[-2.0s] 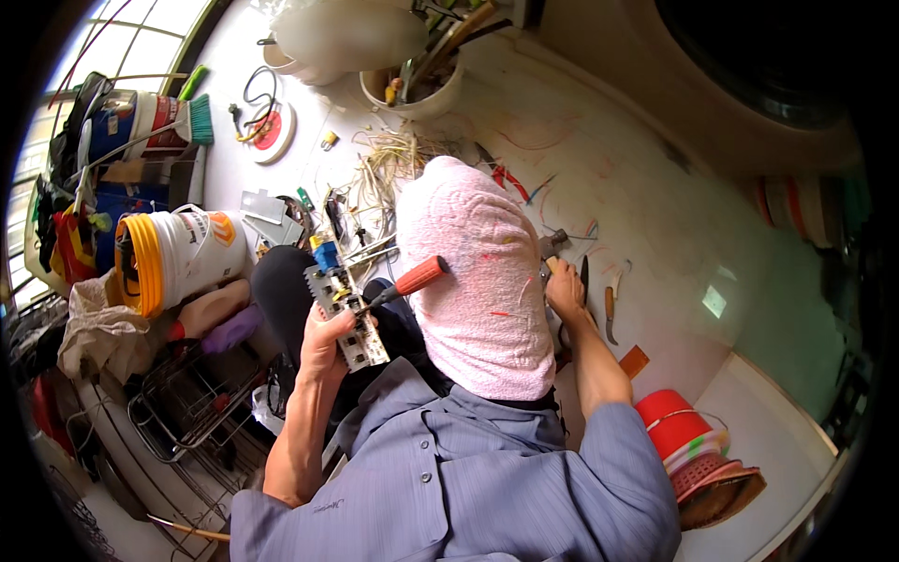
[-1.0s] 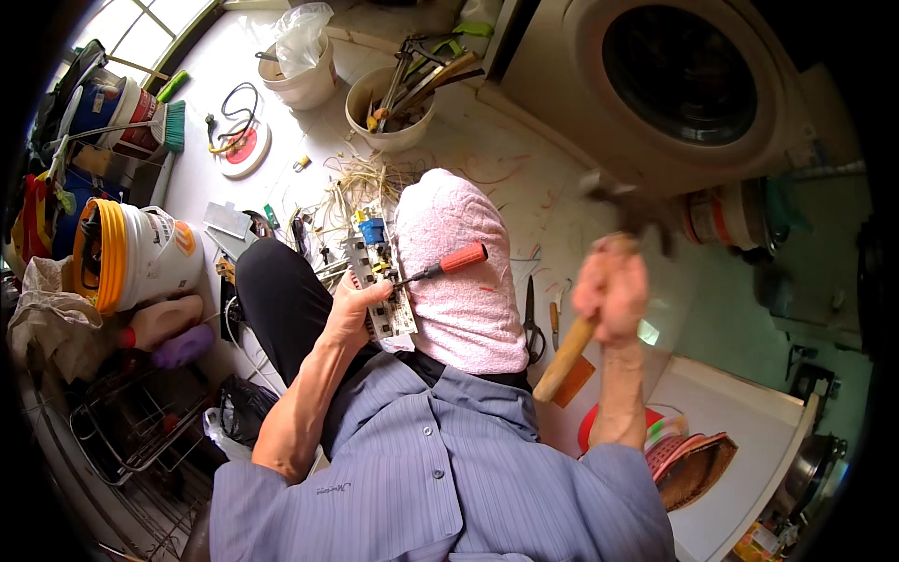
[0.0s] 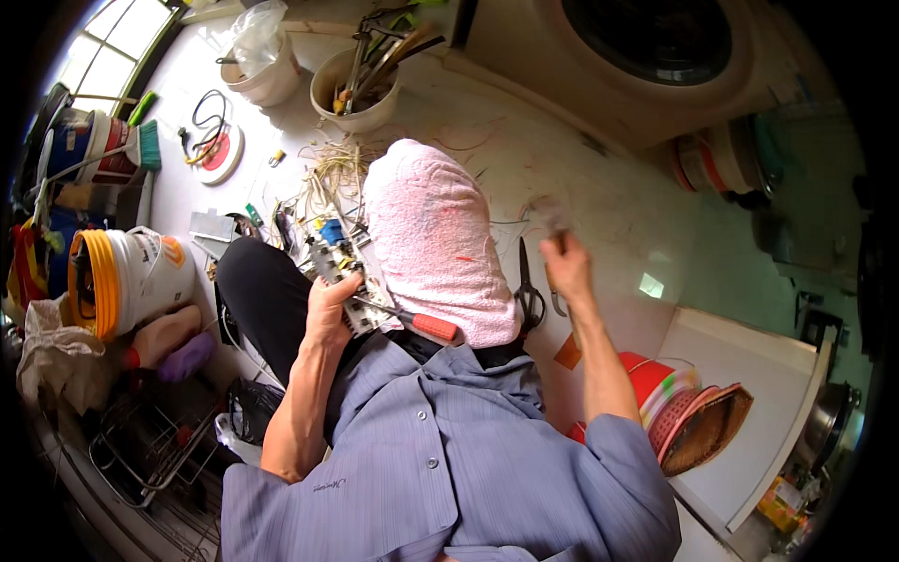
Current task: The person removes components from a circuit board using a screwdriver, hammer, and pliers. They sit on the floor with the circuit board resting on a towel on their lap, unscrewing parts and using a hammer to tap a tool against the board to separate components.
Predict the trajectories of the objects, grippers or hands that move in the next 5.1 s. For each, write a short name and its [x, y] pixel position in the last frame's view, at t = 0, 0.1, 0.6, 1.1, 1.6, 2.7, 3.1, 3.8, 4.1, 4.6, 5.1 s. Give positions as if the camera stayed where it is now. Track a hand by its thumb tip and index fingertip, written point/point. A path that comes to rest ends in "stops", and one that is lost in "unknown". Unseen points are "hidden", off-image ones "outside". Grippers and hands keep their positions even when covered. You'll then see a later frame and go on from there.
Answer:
white circuit board with heat sink: [350, 277] [340, 278] [335, 289] [333, 278] [353, 276] [376, 285] [378, 287] [378, 286] [376, 284] [376, 291] [373, 293]
red-handled screwdriver: [410, 319] [403, 319] [397, 332] [401, 316] [392, 307] [400, 299] [403, 298] [404, 297] [409, 300] [408, 308] [402, 306]
claw hammer with wooden handle: [560, 247] [528, 251] [501, 269] hidden hidden hidden hidden hidden hidden hidden hidden
left hand: [360, 274]/[362, 257] [354, 275]/[356, 261] [346, 286]/[346, 280] [347, 274]/[348, 260] [342, 268]/[363, 263] [343, 258]/[382, 257] [344, 258]/[384, 257] [345, 257]/[386, 258] [345, 258]/[385, 258] [346, 262]/[380, 269] [346, 268]/[378, 275]
right hand: [544, 242]/[552, 241] [522, 253]/[530, 249] [496, 275]/[505, 268] [480, 282]/[486, 234] [421, 318]/[397, 301] [427, 304]/[406, 292] [430, 302]/[411, 289] [427, 300]/[413, 287] [420, 306]/[419, 307] [413, 312]/[429, 311] [407, 312]/[427, 308]

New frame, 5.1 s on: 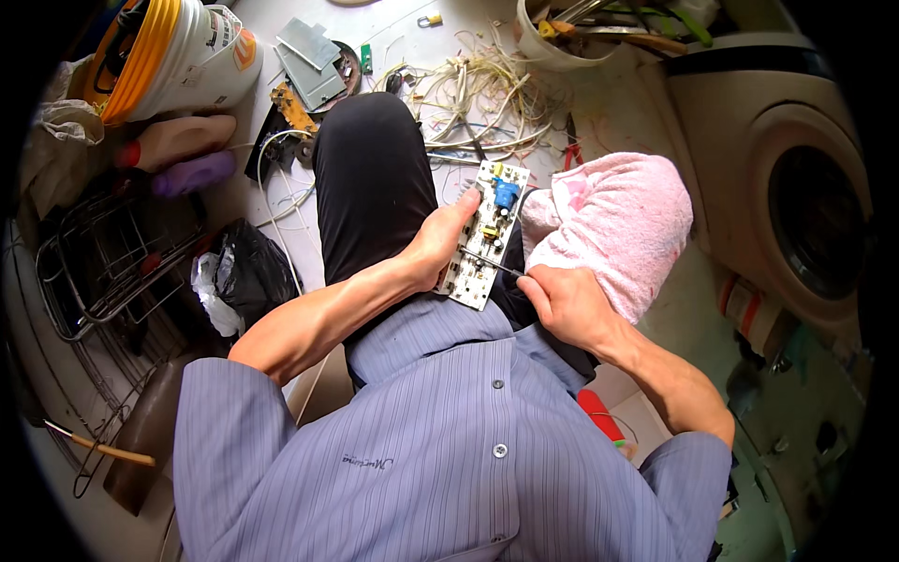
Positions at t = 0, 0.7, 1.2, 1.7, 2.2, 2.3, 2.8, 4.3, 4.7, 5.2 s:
white circuit board with heat sink: [485, 235] [482, 230] [480, 212] [483, 214] [482, 211] [480, 211] [482, 210] [484, 207] stops
red-handled screwdriver: [517, 274] [517, 257] [535, 234] [535, 235] [535, 238] [535, 236] [538, 236] [540, 235] stops
left hand: [473, 192]/[498, 220] [472, 185]/[501, 212] [466, 170]/[502, 190] [468, 173]/[504, 193] [463, 169]/[502, 189] [462, 168]/[502, 187] stops
right hand: [523, 284]/[539, 291] [534, 259]/[539, 255] [580, 203]/[577, 211] [557, 224]/[568, 216] [557, 230]/[565, 220] [559, 229]/[565, 219] [559, 232]/[570, 210] [566, 225]/[567, 207] [573, 221]/[574, 201] [569, 226]/[570, 202]

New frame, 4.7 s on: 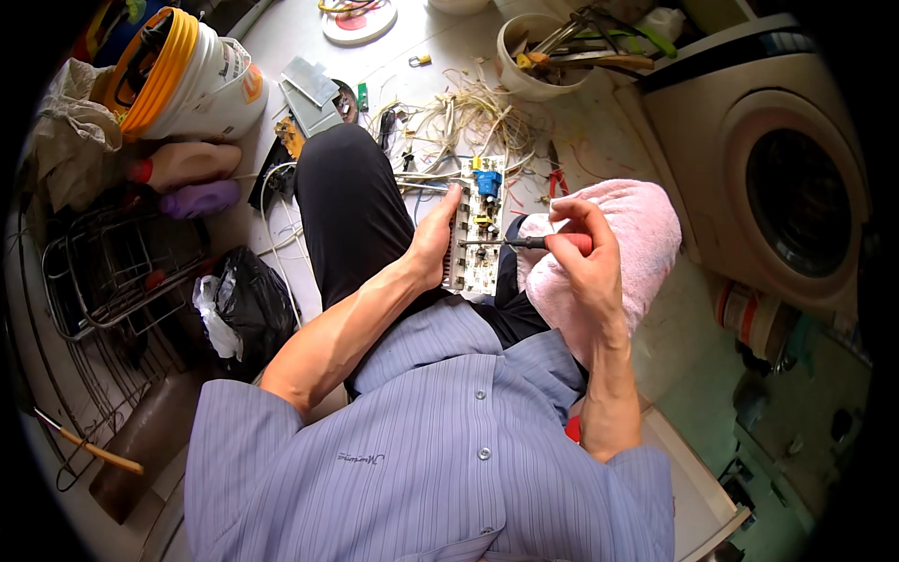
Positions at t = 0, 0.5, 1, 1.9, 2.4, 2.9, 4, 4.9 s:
red-handled screwdriver: [530, 243] [531, 241] [532, 241] [532, 244] [600, 221] [557, 238] [534, 258] [533, 259]
right hand: [557, 228]/[557, 210] [554, 236]/[554, 214] [557, 228]/[556, 209] [562, 228]/[564, 209] [631, 222]/[636, 207] [582, 237]/[584, 229] [563, 247]/[567, 248] [558, 249]/[561, 252]

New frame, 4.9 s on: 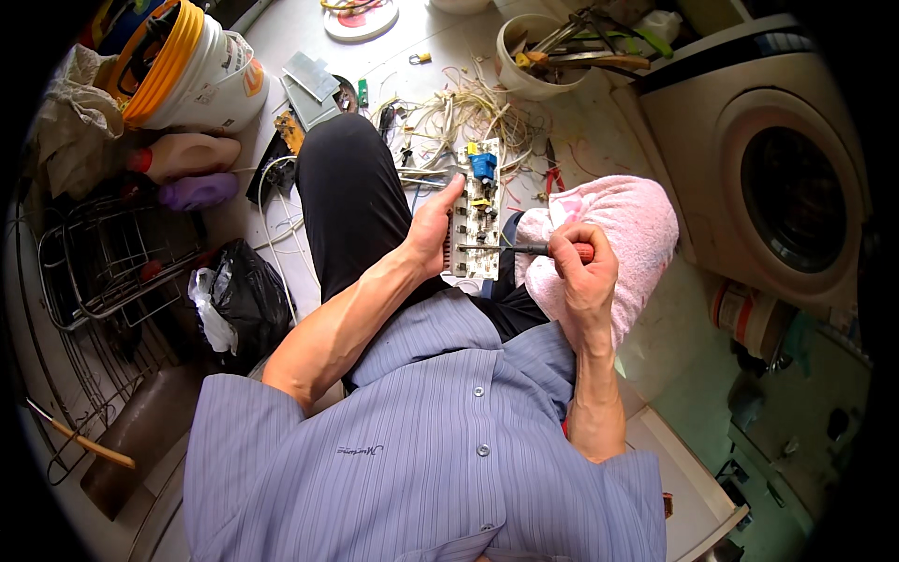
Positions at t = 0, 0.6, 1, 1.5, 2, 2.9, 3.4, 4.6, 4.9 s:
white circuit board with heat sink: [475, 211] [475, 236] [476, 238] [476, 238] [471, 233] [478, 236] [481, 231] [509, 233] [533, 200]
red-handled screwdriver: [531, 249] [509, 285] [505, 283] [506, 283] [503, 274] [505, 276] [506, 270] [541, 281] [564, 251]
left hand: [457, 177]/[495, 193] [470, 200]/[491, 221] [475, 206]/[488, 231] [474, 202]/[484, 229] [465, 194]/[485, 221] [466, 198]/[495, 215] [477, 199]/[499, 215] [497, 220]/[518, 237] [524, 201]/[540, 205]
right hand: [555, 240]/[558, 243] [522, 298]/[522, 309] [507, 294]/[524, 296] [507, 294]/[526, 292] [508, 288]/[528, 284] [520, 291]/[528, 285] [527, 286]/[528, 279] [551, 290]/[558, 293] [572, 260]/[585, 267]

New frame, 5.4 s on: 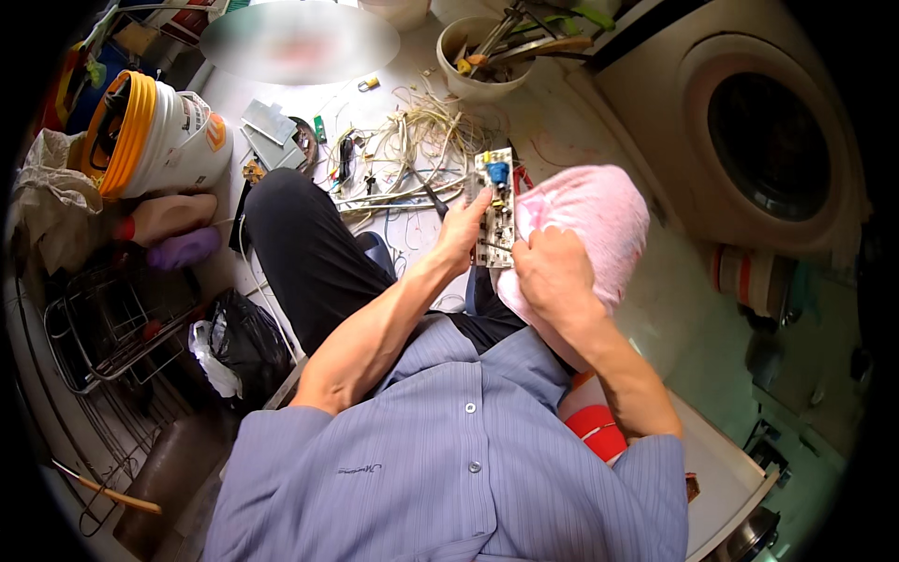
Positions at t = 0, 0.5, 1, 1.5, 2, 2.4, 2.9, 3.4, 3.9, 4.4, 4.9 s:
white circuit board with heat sink: [493, 208] [476, 218] [489, 214] [510, 208] [501, 204] [474, 206] [464, 203] [455, 200] [479, 211] [482, 214] [483, 227]
red-handled screwdriver: [513, 251] [480, 249] [497, 247] [497, 247] [498, 248] [487, 259] [415, 271] [456, 286] [490, 264] [495, 269] [498, 291]
claw hammer with wooden handle: hidden hidden hidden hidden hidden hidden [523, 295] [545, 314] [651, 319] [591, 339] [581, 368]
left hand: [482, 191]/[496, 198] [450, 196]/[477, 210] [462, 193]/[491, 199] [483, 196]/[491, 221] [480, 199]/[490, 229] [462, 193]/[473, 224] [434, 192]/[449, 214] [446, 200]/[471, 219] [466, 198]/[484, 234] [465, 212]/[481, 235] [463, 211]/[473, 234]
right hand: [524, 261]/[527, 259] [491, 252]/[497, 254] [505, 248]/[510, 250] [502, 264]/[507, 261] [506, 255]/[504, 242] [618, 265]/[610, 268] [517, 317]/[528, 312] [518, 295]/[530, 296] [642, 310]/[640, 301] [575, 338]/[584, 318] [567, 355]/[576, 341]

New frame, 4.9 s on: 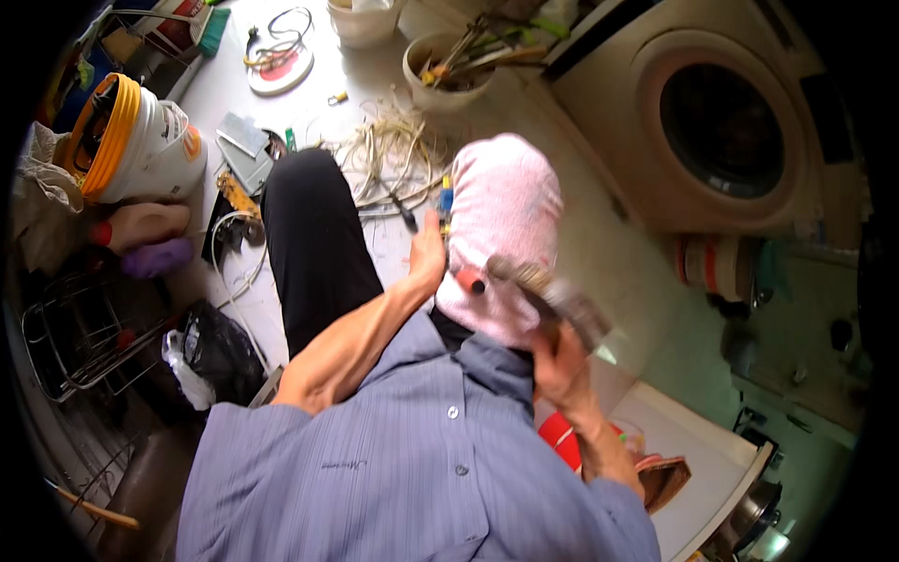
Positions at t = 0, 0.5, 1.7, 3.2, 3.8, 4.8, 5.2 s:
white circuit board with heat sink: [445, 215] [444, 213] [400, 220] [398, 248] [410, 264] [414, 265] [419, 263]
red-handled screwdriver: [464, 277] [461, 278] [409, 277] [434, 286] [434, 309] [438, 302] [446, 304]
claw hammer with wooden handle: [549, 332] [558, 325] [509, 301] hidden hidden hidden hidden
left hand: [425, 199]/[436, 224] [418, 191]/[435, 215] [392, 202]/[411, 224] [380, 217]/[410, 233] [393, 237]/[421, 253] [395, 238]/[425, 252] [400, 236]/[429, 251]
right hand: [533, 320]/[541, 306] [545, 329]/[550, 322] [506, 310]/[512, 305] [457, 293]/[442, 282] [441, 314]/[446, 317] [448, 304]/[453, 314] [453, 316]/[470, 312]

